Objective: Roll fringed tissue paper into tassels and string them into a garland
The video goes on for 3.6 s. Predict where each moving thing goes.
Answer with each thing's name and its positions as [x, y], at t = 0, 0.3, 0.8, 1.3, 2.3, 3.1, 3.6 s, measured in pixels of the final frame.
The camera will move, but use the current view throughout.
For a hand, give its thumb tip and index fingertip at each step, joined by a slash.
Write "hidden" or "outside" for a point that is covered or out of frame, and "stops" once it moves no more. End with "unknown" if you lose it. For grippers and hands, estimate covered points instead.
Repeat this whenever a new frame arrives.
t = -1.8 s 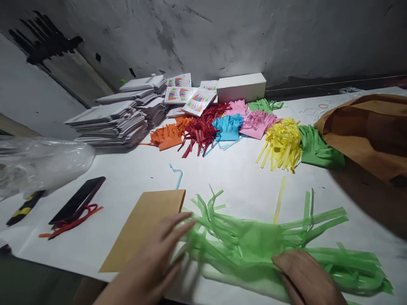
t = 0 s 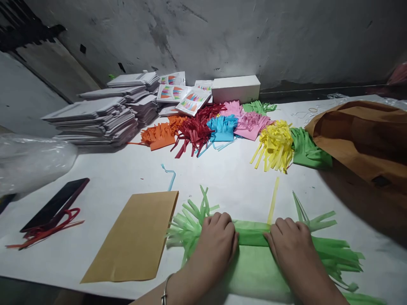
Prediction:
light green fringed tissue sheet: [251, 234] [248, 234] [248, 240] [249, 237] [247, 241] [253, 238] [263, 204]
left hand: [233, 231]/[234, 238] [233, 227]/[234, 232] [237, 243]/[241, 247] [228, 234]/[234, 240] [236, 240]/[240, 246] [245, 239]/[242, 246] unknown
right hand: [269, 228]/[271, 241] [267, 238]/[258, 238] [265, 247]/[258, 255] [270, 233]/[270, 242] [263, 243]/[257, 251] [273, 233]/[262, 242] [282, 213]/[278, 215]

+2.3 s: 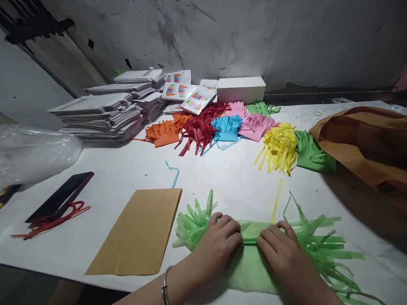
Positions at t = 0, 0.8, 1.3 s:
light green fringed tissue sheet: [250, 241] [256, 238] [268, 205]
left hand: [239, 239]/[243, 245] [247, 239]/[244, 246] unknown
right hand: [267, 243]/[260, 251] [276, 234]/[265, 243] [286, 215]/[282, 217]

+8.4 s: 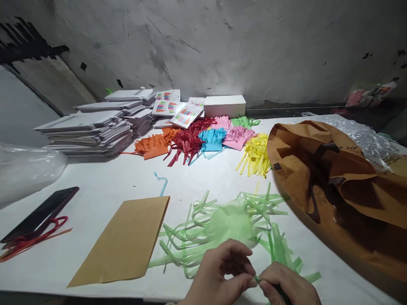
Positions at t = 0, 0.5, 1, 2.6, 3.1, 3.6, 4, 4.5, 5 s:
light green fringed tissue sheet: [270, 269] [271, 258] [214, 214] [187, 189] stops
light green fringed tissue sheet: [228, 225] [228, 225] [228, 225] [229, 257] [219, 256] [223, 247] [218, 245] [218, 246] [220, 252]
left hand: [252, 282]/[252, 258] [241, 280]/[252, 274] [166, 197]/[173, 196] [208, 271]/[216, 252] [210, 267]/[218, 257] [206, 244]/[209, 250] [202, 235]/[206, 237] [209, 255]/[214, 258] [202, 254]/[205, 263]

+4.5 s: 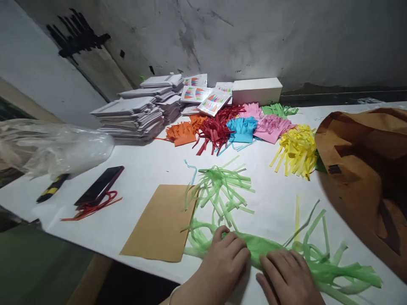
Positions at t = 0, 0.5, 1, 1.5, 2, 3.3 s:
light green fringed tissue sheet: [258, 251] [259, 257] [259, 252] [260, 264] [268, 263] [272, 264]
left hand: [245, 256]/[251, 261] [238, 254]/[241, 263] [238, 241]/[239, 251] [248, 258]/[251, 268] [243, 250]/[246, 259] [249, 248]/[253, 255]
right hand: [271, 273]/[261, 263] [281, 258]/[278, 263] [278, 254]/[271, 252] [278, 274]/[265, 274] [292, 264]/[290, 268] [290, 266]/[285, 269]

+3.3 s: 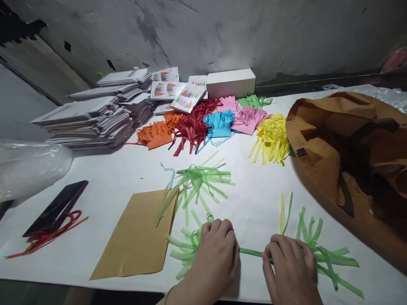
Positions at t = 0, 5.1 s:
light green fringed tissue sheet: [251, 252] [277, 261]
left hand: [232, 241]/[235, 247] [244, 272]/[259, 270]

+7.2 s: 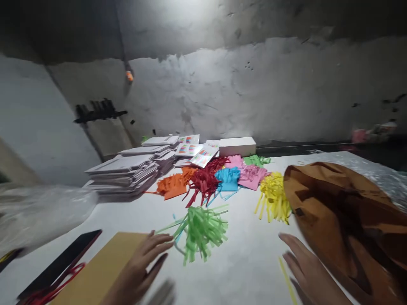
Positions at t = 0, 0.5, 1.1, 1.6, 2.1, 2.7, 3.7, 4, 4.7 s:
yellow fringed tissue bundle: [273, 195] [278, 192] [256, 179] [271, 223] [256, 234] stops
brown paper envelope: [102, 271] [113, 261] stops
brown fabric bag: [347, 225] [382, 212] [359, 222] stops
left hand: [162, 255]/[173, 245] [269, 198]/[271, 193] [251, 153]/[250, 154] [262, 211]/[261, 216] [259, 245]/[258, 242] [257, 245]/[257, 255] [259, 246]/[259, 252] [258, 246]/[256, 252] [247, 245]/[253, 240]
right hand: [285, 256]/[277, 240] [324, 200]/[323, 193] [287, 200]/[285, 206] [271, 222]/[266, 217] [263, 243]/[256, 244] [263, 243]/[262, 247] [267, 246]/[259, 247] [263, 246]/[263, 257] [273, 246]/[263, 237]

